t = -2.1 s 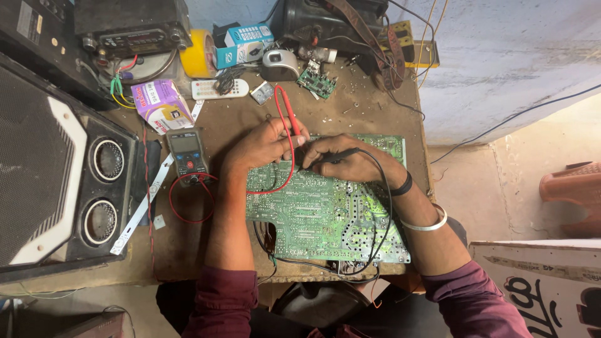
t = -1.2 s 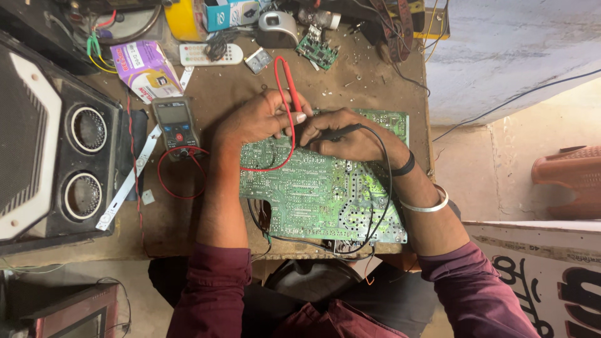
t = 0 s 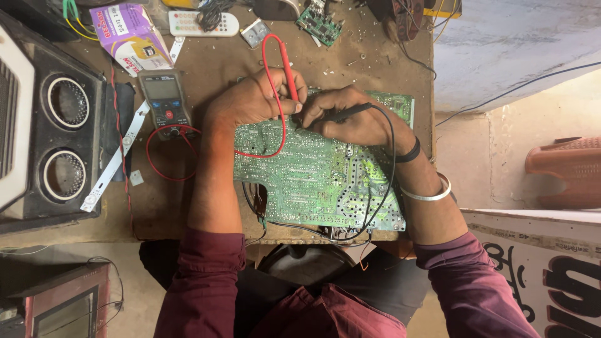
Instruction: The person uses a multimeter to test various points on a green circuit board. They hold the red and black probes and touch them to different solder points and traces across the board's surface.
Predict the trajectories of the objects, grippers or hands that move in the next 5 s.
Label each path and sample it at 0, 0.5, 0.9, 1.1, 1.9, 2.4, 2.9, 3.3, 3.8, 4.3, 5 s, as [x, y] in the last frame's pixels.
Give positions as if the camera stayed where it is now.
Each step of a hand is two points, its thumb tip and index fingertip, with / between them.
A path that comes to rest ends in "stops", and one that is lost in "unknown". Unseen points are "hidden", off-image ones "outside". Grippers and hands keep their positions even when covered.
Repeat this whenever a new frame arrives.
right hand: [323, 129]/[307, 124] [323, 130]/[307, 125] [322, 130]/[306, 124] [321, 131]/[305, 124] [312, 142]/[299, 133] [312, 142]/[299, 131] [312, 139]/[298, 130] [311, 139]/[297, 129] [309, 137]/[298, 128] [317, 135]/[304, 128] [324, 133]/[311, 131]

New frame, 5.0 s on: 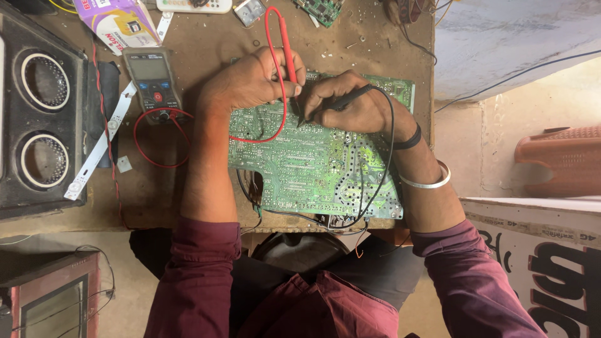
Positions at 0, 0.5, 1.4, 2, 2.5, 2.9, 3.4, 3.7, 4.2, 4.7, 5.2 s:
black multimeter probe: [338, 103] [341, 103] [340, 103] [338, 107] [344, 102] [346, 97] stops
right hand: [323, 120]/[309, 118] [322, 120]/[311, 119] [322, 121]/[312, 120] [321, 125]/[308, 123] [324, 121]/[329, 121] [330, 116]/[328, 117] [329, 116]/[327, 115] [327, 114]/[327, 115] [325, 115]/[323, 116] [325, 116]/[326, 115] [330, 113]/[329, 118]

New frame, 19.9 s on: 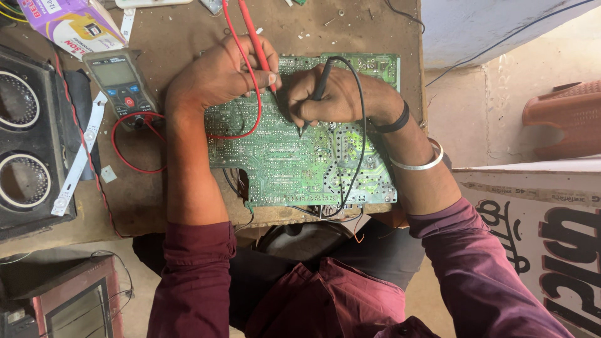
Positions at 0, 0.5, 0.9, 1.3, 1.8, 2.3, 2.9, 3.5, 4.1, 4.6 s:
red multimeter probe: [261, 54] [262, 54] [262, 54] [261, 54] [263, 54] [262, 53] [262, 54] [258, 46] [257, 43] [256, 41]
black multimeter probe: [319, 90] [320, 90] [320, 91] [320, 92] [320, 92] [324, 71] [323, 78] stops
left hand: [276, 80]/[273, 72] [278, 82]/[273, 75] [277, 83]/[274, 75] [278, 84]/[275, 76] [277, 84]/[274, 76] [276, 81]/[274, 73] [277, 83]/[274, 75] [274, 73]/[272, 67] [276, 69]/[273, 63] [271, 62]/[272, 56]
right hand: [300, 115]/[303, 124] [301, 115]/[303, 125] [301, 116]/[301, 125] [301, 115]/[303, 125] [301, 113]/[301, 123] [301, 79]/[297, 82] [302, 93]/[294, 94] stops

